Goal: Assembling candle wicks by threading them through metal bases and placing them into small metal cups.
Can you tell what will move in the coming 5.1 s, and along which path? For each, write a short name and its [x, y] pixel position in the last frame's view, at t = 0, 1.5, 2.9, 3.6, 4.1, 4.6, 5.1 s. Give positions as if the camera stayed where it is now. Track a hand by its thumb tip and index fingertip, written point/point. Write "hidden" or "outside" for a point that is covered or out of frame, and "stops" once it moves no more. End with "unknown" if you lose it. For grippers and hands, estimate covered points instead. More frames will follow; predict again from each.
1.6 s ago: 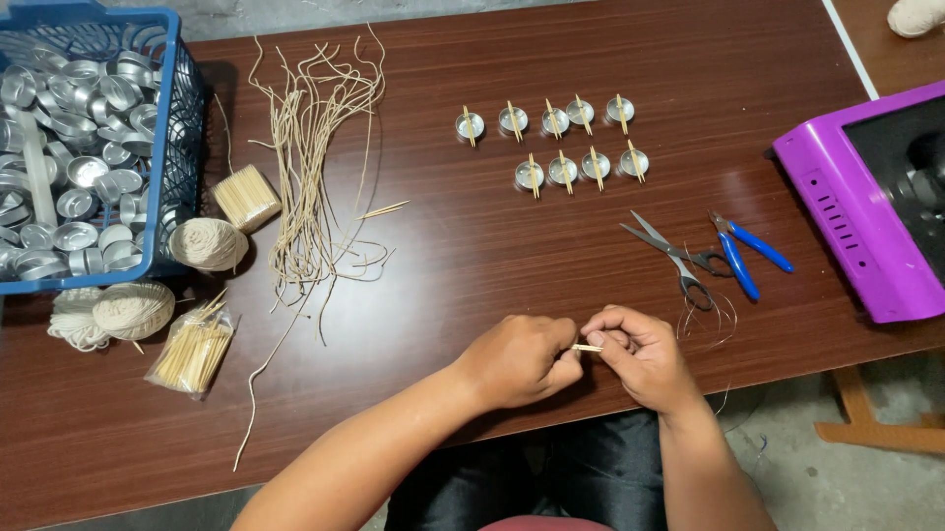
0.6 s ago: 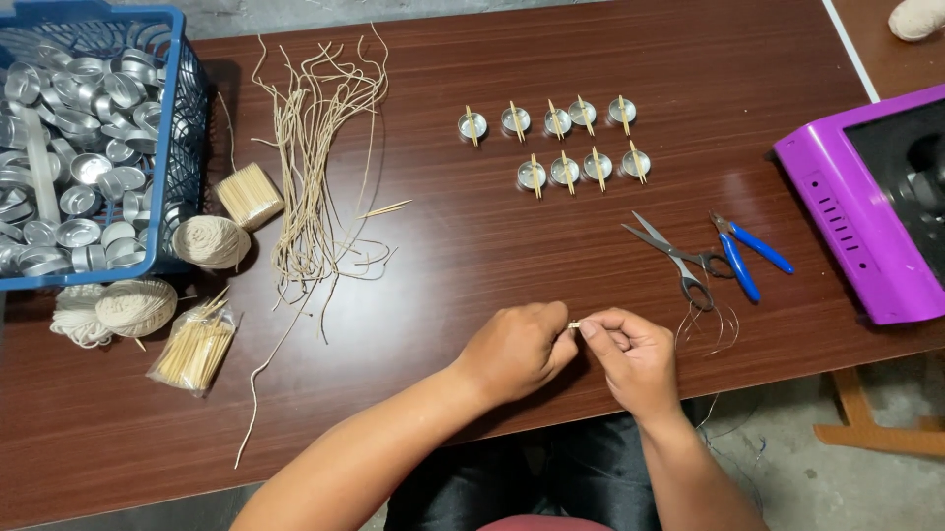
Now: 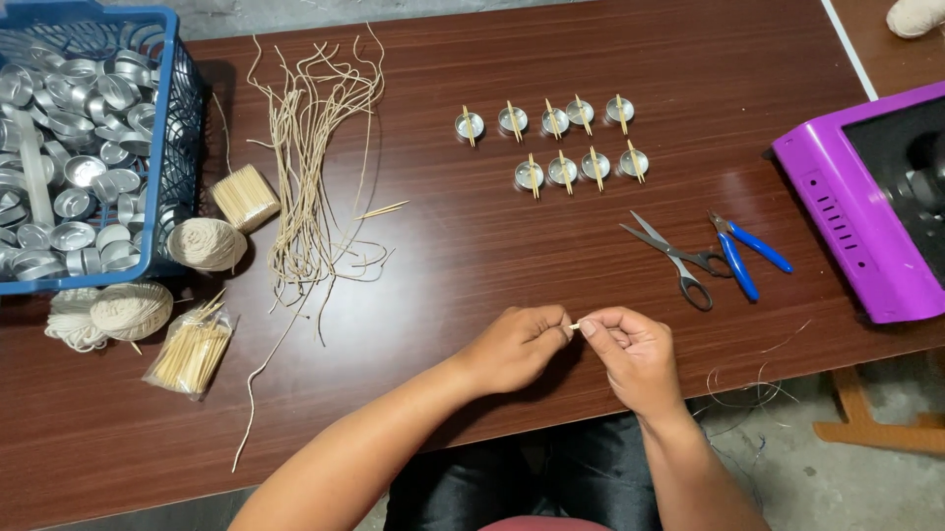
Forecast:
toothpick pair with short wick: [573, 326] [572, 318] [577, 348] [561, 334] [577, 352] [562, 330] [577, 348]
thin copper wire: [729, 382] [732, 387] [740, 399] [740, 410] [752, 402] [757, 399] [761, 397]
left hand: [566, 328]/[557, 346] [559, 317]/[560, 338] [566, 347]/[546, 359] [557, 331]/[535, 345] [567, 350]/[545, 361] [557, 328]/[535, 344] [567, 346]/[544, 359]
right hand: [581, 321]/[575, 325] [580, 316]/[573, 317] [584, 338]/[579, 341] [580, 337]/[568, 337] [580, 344]/[575, 350] [578, 340]/[566, 340] [578, 333]/[573, 346]

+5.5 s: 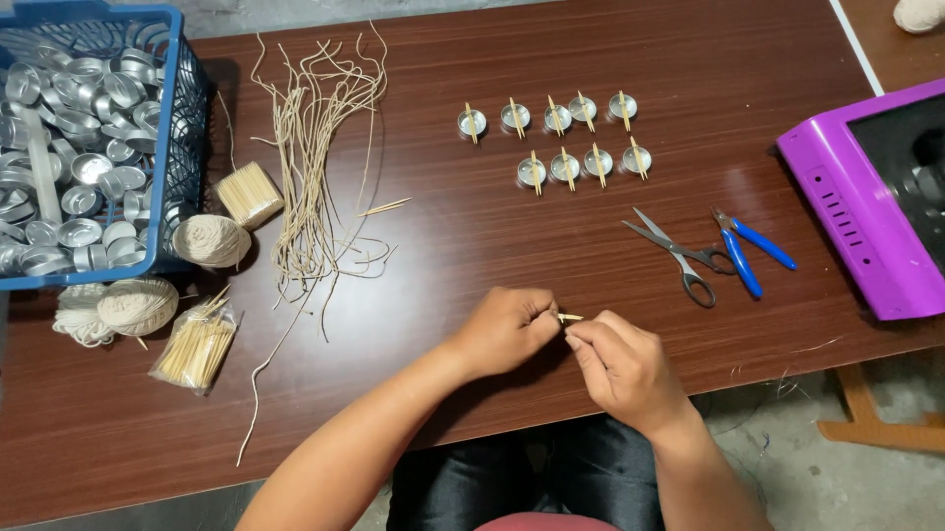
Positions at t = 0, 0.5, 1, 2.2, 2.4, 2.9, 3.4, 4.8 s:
toothpick pair with short wick: [563, 316] [577, 345] [565, 307] [547, 283] [545, 281] [561, 287] [556, 282] [551, 281]
blue-handled wire cutters: [743, 245] [743, 245] [743, 245] [743, 245] [743, 245] [743, 245] [743, 245] [630, 313]
left hand: [558, 315]/[538, 332] [570, 345]/[544, 354] [552, 305]/[545, 325] [537, 291]/[544, 301] [537, 286]/[543, 297] [556, 297]/[567, 301] [550, 285]/[556, 300] [541, 283]/[542, 299]
right hand: [572, 336]/[561, 336] [578, 327]/[572, 337] [577, 325]/[568, 328] [571, 322]/[560, 322] [577, 317]/[568, 310] [601, 303]/[589, 297] [602, 321]/[607, 284] [651, 338]/[659, 341]

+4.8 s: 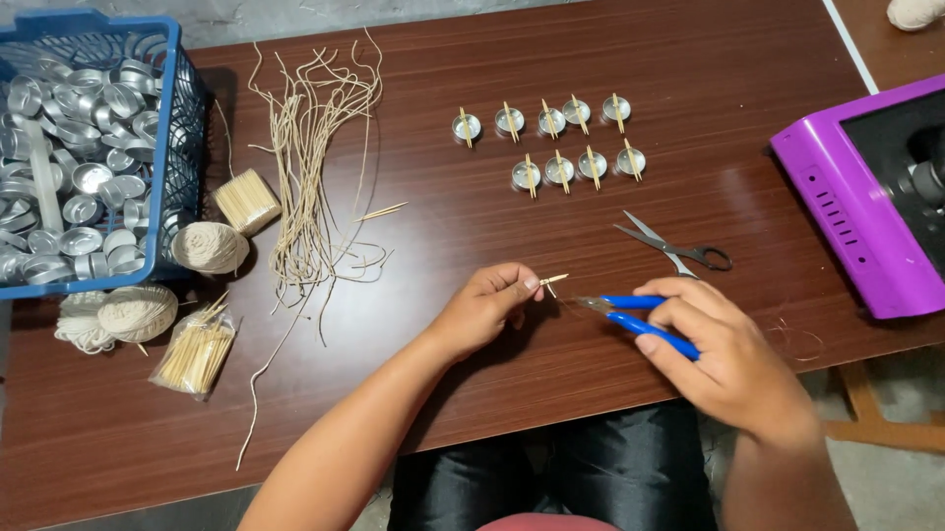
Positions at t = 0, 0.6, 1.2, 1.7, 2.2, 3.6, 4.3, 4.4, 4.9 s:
toothpick pair with short wick: [546, 282] [550, 286] [550, 288] [550, 288] [552, 289] [540, 273] [516, 246] [513, 245] [535, 260]
blue-handled wire cutters: [623, 313] [603, 307] [605, 306] [606, 305] [606, 305] [595, 289] [586, 261] [584, 256] [572, 258]
left hand: [536, 284]/[537, 300] [536, 287]/[538, 303] [538, 288]/[539, 304] [538, 288]/[540, 305] [538, 289]/[540, 306] [527, 274]/[535, 291] [507, 255]/[519, 264] [506, 253]/[517, 261] [527, 264]/[536, 272]
right hand: [645, 337]/[653, 340] [616, 327]/[629, 327] [617, 327]/[633, 327] [619, 320]/[628, 321] [618, 319]/[627, 321] [604, 288]/[588, 283] [593, 274]/[588, 240] [590, 275]/[589, 236] [573, 283]/[577, 239]

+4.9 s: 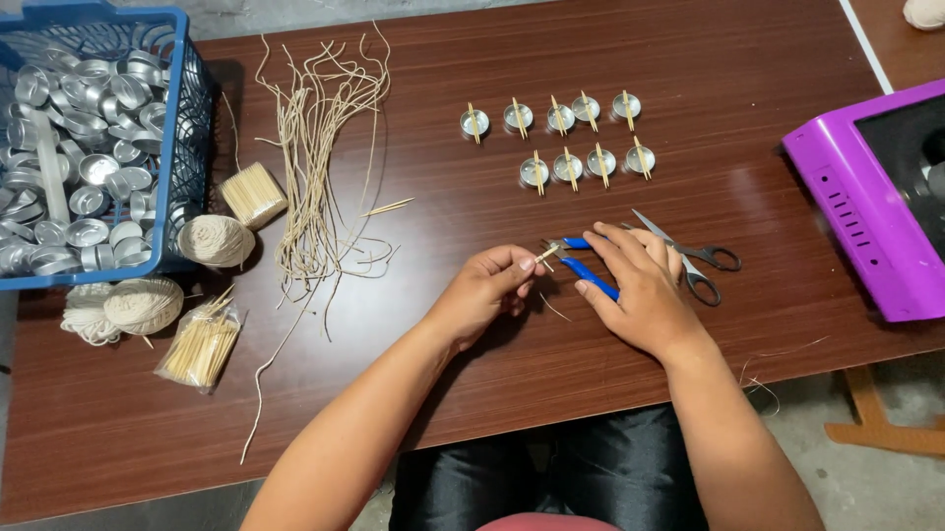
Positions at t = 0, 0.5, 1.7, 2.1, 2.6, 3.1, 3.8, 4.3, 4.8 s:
toothpick pair with short wick: [542, 258] [575, 284] [579, 288] [519, 231] [498, 221] [492, 217] [497, 221] [514, 235] [534, 247]
blue-handled wire cutters: [579, 257] [617, 239] stops
thin copper wire: [551, 305] [551, 305] [551, 305] [551, 305] [650, 250] [707, 123] [718, 188] stops
left hand: [533, 262]/[542, 270] [565, 290]/[576, 290] [558, 297]/[565, 294] [514, 249]/[521, 246] [503, 234]/[510, 229] [500, 239]/[505, 227] [505, 238]/[507, 229] [520, 244]/[518, 238] [535, 264]/[535, 259]
right hand: [580, 282]/[585, 237] [576, 291]/[575, 277] [583, 288]/[583, 295] [566, 329]/[573, 317] [657, 223]/[638, 227] [728, 137]/[712, 141] [575, 209]/[563, 197] [532, 253]/[534, 235] [542, 240]/[530, 241]

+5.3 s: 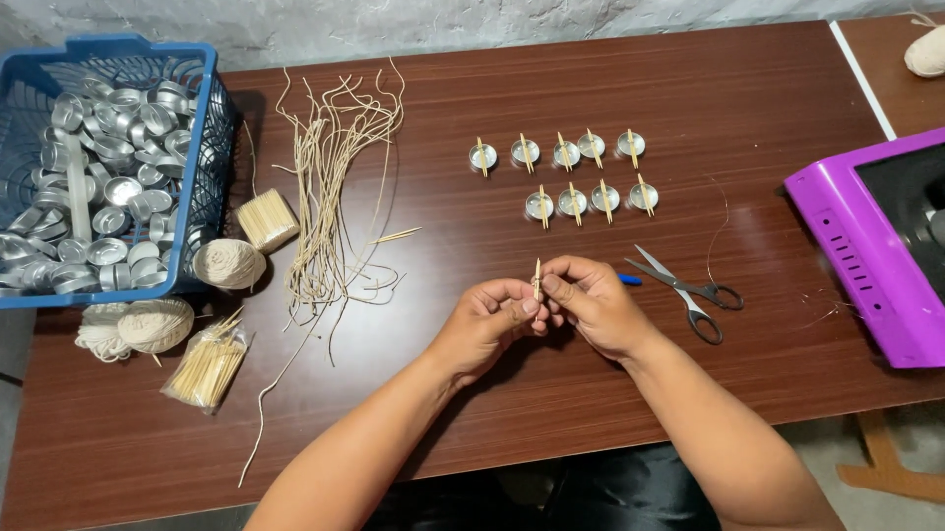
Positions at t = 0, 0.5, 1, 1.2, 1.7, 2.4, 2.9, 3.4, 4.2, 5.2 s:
toothpick pair with short wick: [536, 280] [514, 263] [519, 266] [517, 266] [513, 266] [516, 267] [519, 269] [518, 268] [520, 269] [540, 287]
left hand: [539, 299]/[540, 296] [519, 279]/[521, 277] [526, 280]/[525, 279] [523, 278]/[523, 277] [521, 278]/[517, 275] [526, 281]/[523, 277] [527, 284]/[524, 280] [527, 280]/[525, 276] [529, 280]/[528, 278] [540, 300]/[543, 298]
right hand: [537, 274]/[529, 279] [527, 290]/[520, 291] [529, 294]/[520, 295] [531, 290]/[523, 293] [529, 291]/[526, 300] [532, 294]/[532, 306] [533, 293]/[533, 306] [531, 293]/[534, 305] [531, 294]/[537, 307] [544, 284]/[545, 287]

